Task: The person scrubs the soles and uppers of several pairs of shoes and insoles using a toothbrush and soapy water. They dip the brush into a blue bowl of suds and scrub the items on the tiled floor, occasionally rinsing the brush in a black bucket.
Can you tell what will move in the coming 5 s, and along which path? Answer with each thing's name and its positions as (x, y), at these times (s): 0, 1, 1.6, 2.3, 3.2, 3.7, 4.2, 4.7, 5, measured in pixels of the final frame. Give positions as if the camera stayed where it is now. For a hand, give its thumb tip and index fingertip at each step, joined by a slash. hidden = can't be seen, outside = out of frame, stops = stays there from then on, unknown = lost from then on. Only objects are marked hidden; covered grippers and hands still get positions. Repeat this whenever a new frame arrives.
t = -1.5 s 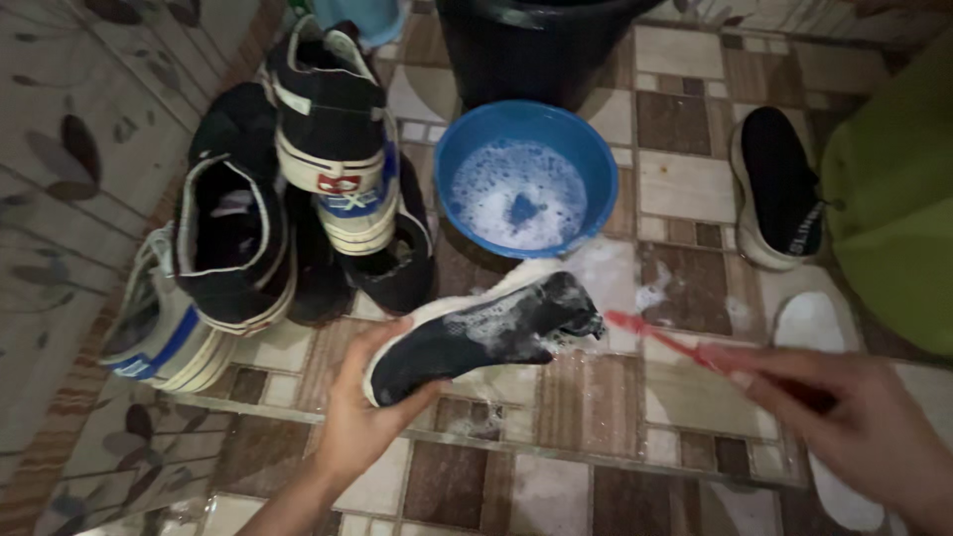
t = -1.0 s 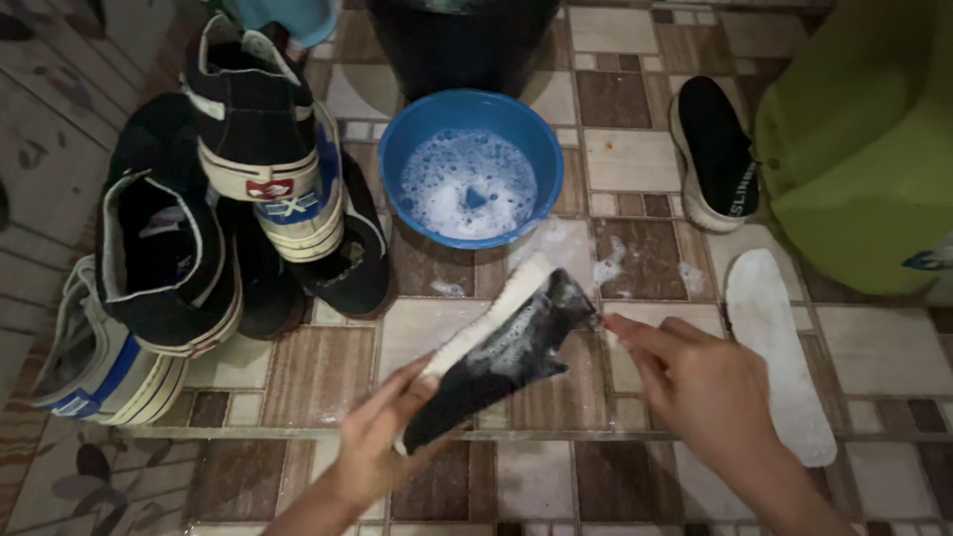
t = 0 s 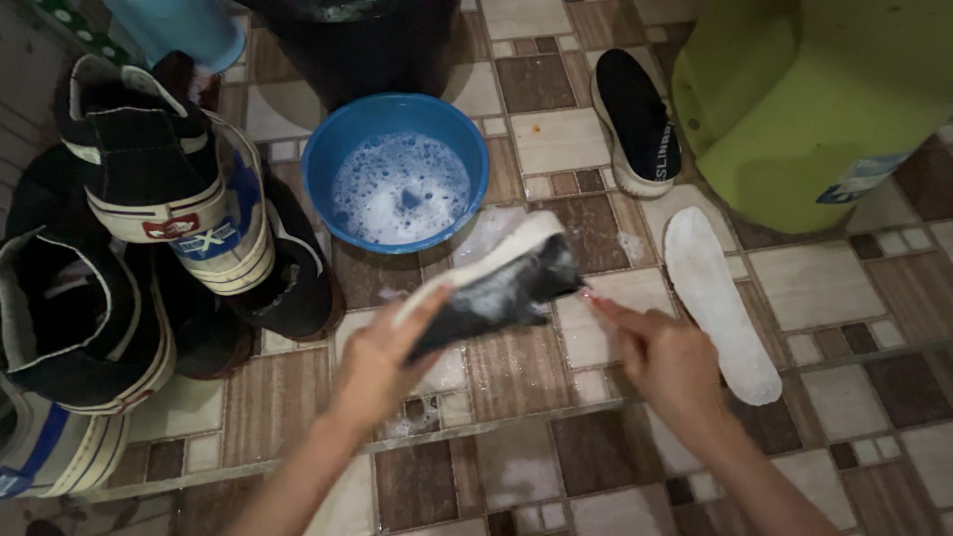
black slip-on shoe with white ribbed sole: (488, 289) (512, 288) (509, 293) (506, 302) (515, 322) (515, 318) (515, 325) (505, 341) (474, 335)
red toothbrush: (594, 299) (592, 338) (590, 313) (581, 354) (599, 361) (554, 358) (574, 374) (559, 217) (423, 210)
left hand: (444, 348)/(449, 282) (426, 349)/(468, 294) (418, 356)/(467, 296) (468, 375)/(475, 300) (468, 368)/(470, 308) (469, 341)/(468, 306) (473, 371)/(472, 312) (475, 393)/(443, 309) (458, 412)/(413, 302)
right hand: (627, 333)/(603, 305) (620, 375)/(600, 349) (620, 363)/(601, 329) (594, 381)/(575, 362) (604, 371)/(588, 357) (552, 374)/(536, 350) (566, 389)/(547, 374) (600, 249)/(579, 232) (442, 203)/(432, 198)

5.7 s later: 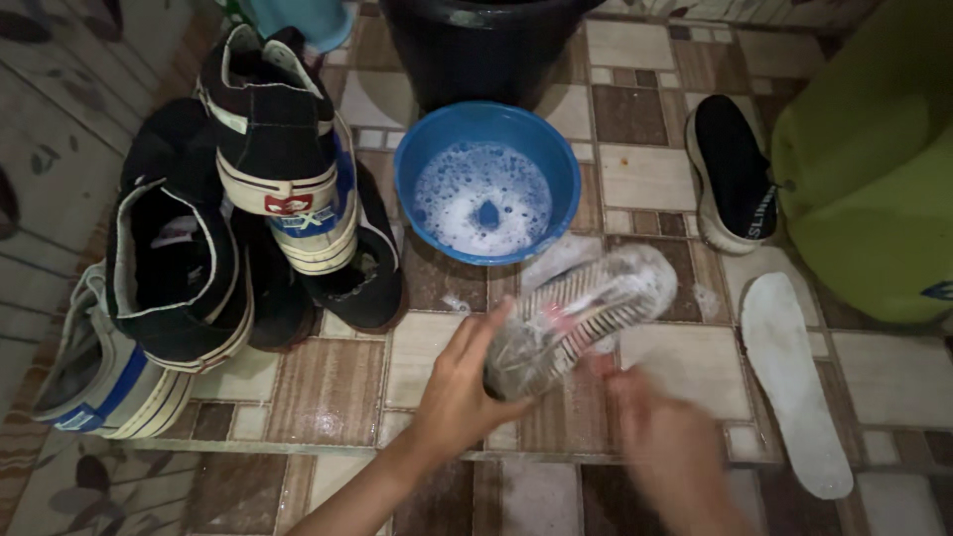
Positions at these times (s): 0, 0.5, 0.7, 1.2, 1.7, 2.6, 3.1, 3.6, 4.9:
red toothbrush: (593, 354) (622, 309) (560, 345) (607, 304) (619, 337) (566, 353) (566, 332) (560, 353) (637, 340)
left hand: (536, 404)/(509, 299) (536, 398)/(497, 306) (536, 398)/(498, 312) (535, 398)/(495, 327) stops
right hand: (629, 380)/(639, 380) (632, 355)/(630, 334) (588, 371)/(607, 378) (620, 344)/(646, 369) (633, 378)/(636, 375) (599, 372)/(625, 383) (584, 360)/(604, 365) (581, 384)/(594, 381) (647, 356)/(669, 371)

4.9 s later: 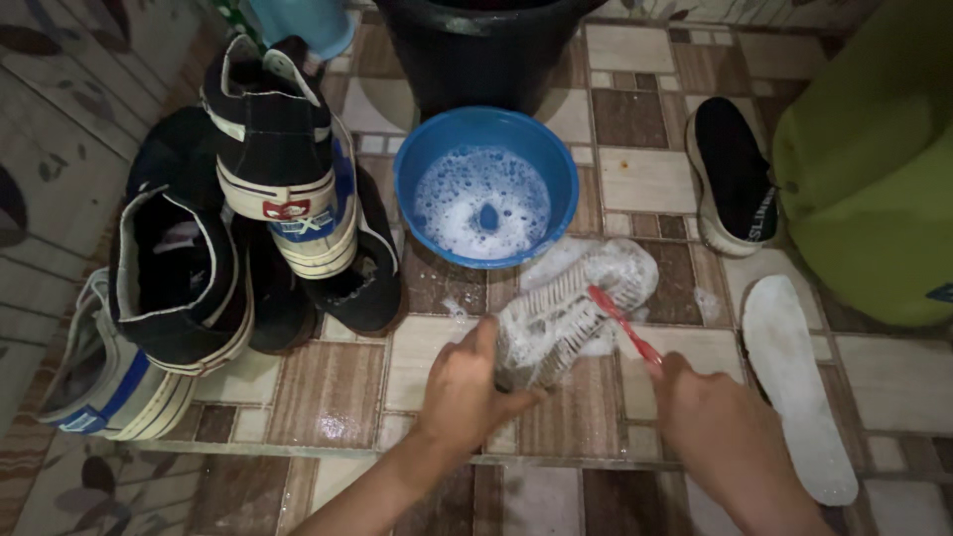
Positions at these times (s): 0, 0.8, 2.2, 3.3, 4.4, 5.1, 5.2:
black slip-on shoe with white ribbed sole: (572, 311) (574, 308) (594, 328) (588, 320) (576, 322) (510, 341) (510, 340)
red toothbrush: (637, 341) (663, 301) (672, 311) (569, 394) (558, 207) (644, 325) (622, 327)
left hand: (540, 397)/(496, 322) (541, 400)/(495, 330) (538, 413)/(506, 332) (550, 410)/(498, 312) (586, 423)/(541, 310) (532, 371)/(511, 299) (533, 368)/(516, 302)
right hand: (648, 357)/(670, 372) (678, 332)/(688, 342) (681, 338)/(697, 352) (613, 421)/(624, 417) (595, 238)/(582, 210) (665, 337)/(667, 336) (647, 345)/(653, 340)

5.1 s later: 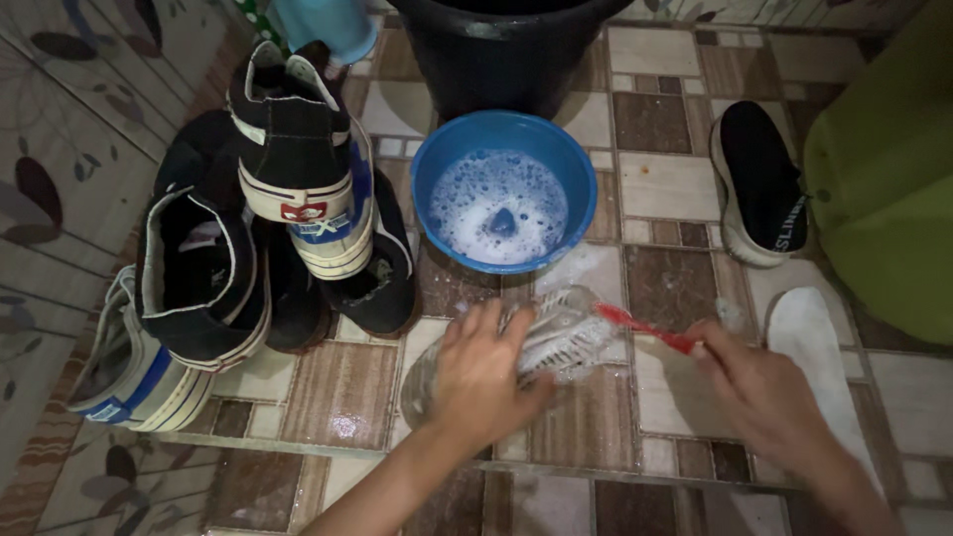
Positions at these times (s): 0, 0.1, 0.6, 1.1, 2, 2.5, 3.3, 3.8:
red toothbrush: (663, 335) (639, 335) (644, 347) (613, 368) (592, 346) (660, 351) (627, 309) (627, 316)
right hand: (684, 347)/(686, 346) (665, 355)/(672, 350) (646, 360)/(654, 368) (632, 375)/(642, 386) (623, 365)/(635, 370) (666, 352)/(666, 360) (647, 318)/(675, 365) (650, 336)/(664, 380)

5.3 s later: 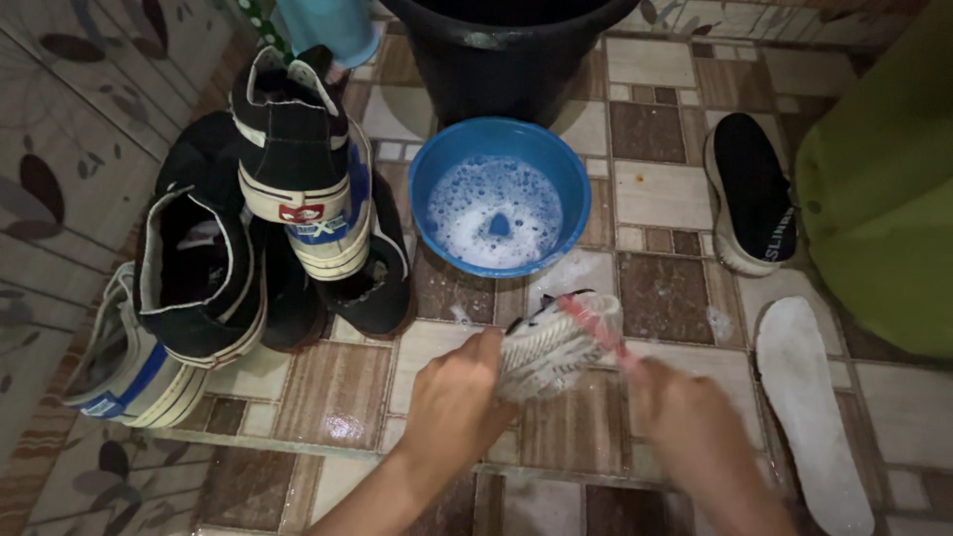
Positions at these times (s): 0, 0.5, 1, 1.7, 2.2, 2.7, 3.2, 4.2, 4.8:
black slip-on shoe with white ribbed sole: (536, 357) (580, 339) (500, 379) (515, 333) (513, 329) (516, 325) (516, 328) (520, 334) (516, 338)
red toothbrush: (608, 339) (628, 224) (551, 201) (554, 362) (569, 338) (510, 374) (524, 369) (561, 356) (612, 306)
left hand: (508, 409)/(494, 352) (575, 361)/(556, 302) (452, 384)/(471, 366) (488, 377)/(479, 340) (494, 376)/(480, 349) (491, 378)/(478, 355) (493, 382)/(483, 359) (501, 385)/(469, 349) (499, 389)/(482, 352)
right hand: (622, 370)/(626, 384) (653, 244)/(657, 228) (583, 216)/(578, 207) (578, 387)/(588, 392) (583, 361)/(590, 368) (538, 394)/(545, 394) (535, 388)/(547, 391) (578, 375)/(587, 372) (618, 335)/(628, 337)

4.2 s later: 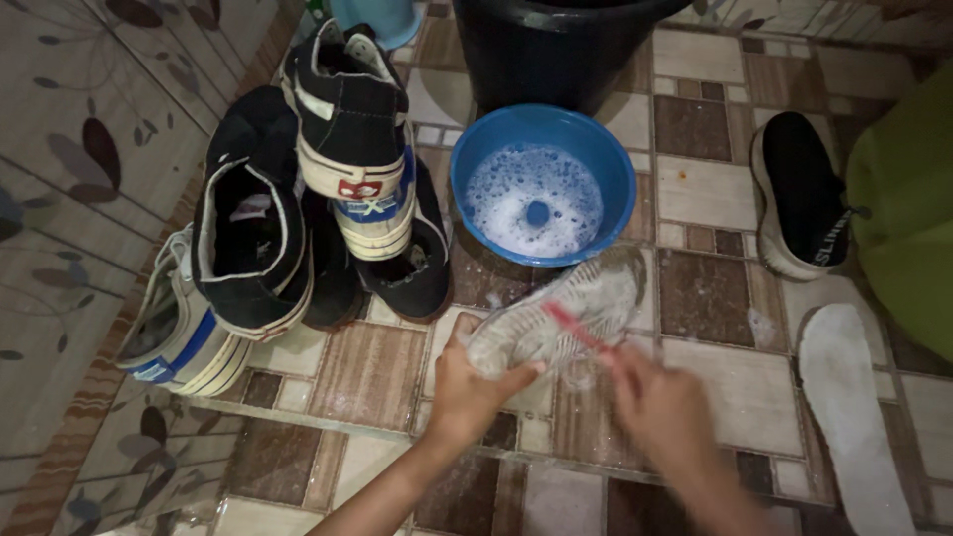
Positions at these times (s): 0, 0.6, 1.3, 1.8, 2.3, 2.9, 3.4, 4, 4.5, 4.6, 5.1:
black slip-on shoe with white ribbed sole: (557, 316) (553, 319) (562, 332) (569, 327) (565, 327) (567, 324) (567, 321) (565, 319) (567, 317) (563, 324) (528, 353)
red toothbrush: (593, 341) (647, 294) (634, 306) (635, 310) (632, 309) (674, 314) (650, 322) (648, 292) (701, 242) (680, 228) (586, 210)
left hand: (537, 365)/(505, 328) (535, 368)/(518, 331) (537, 386)/(517, 357) (542, 382)/(520, 307) (560, 387)/(532, 312) (561, 385)/(533, 312) (573, 380)/(536, 303) (561, 387)/(539, 316) (581, 374)/(553, 304) (568, 379)/(552, 313) (538, 412)/(521, 328)
right hand: (611, 360)/(618, 358) (652, 322)/(660, 326) (647, 338)/(659, 335) (656, 331)/(663, 343) (647, 343)/(661, 347) (679, 347)/(696, 363) (674, 339)/(692, 372) (658, 313)/(675, 337) (730, 251)/(718, 293) (705, 233)/(686, 276) (606, 201)/(599, 198)

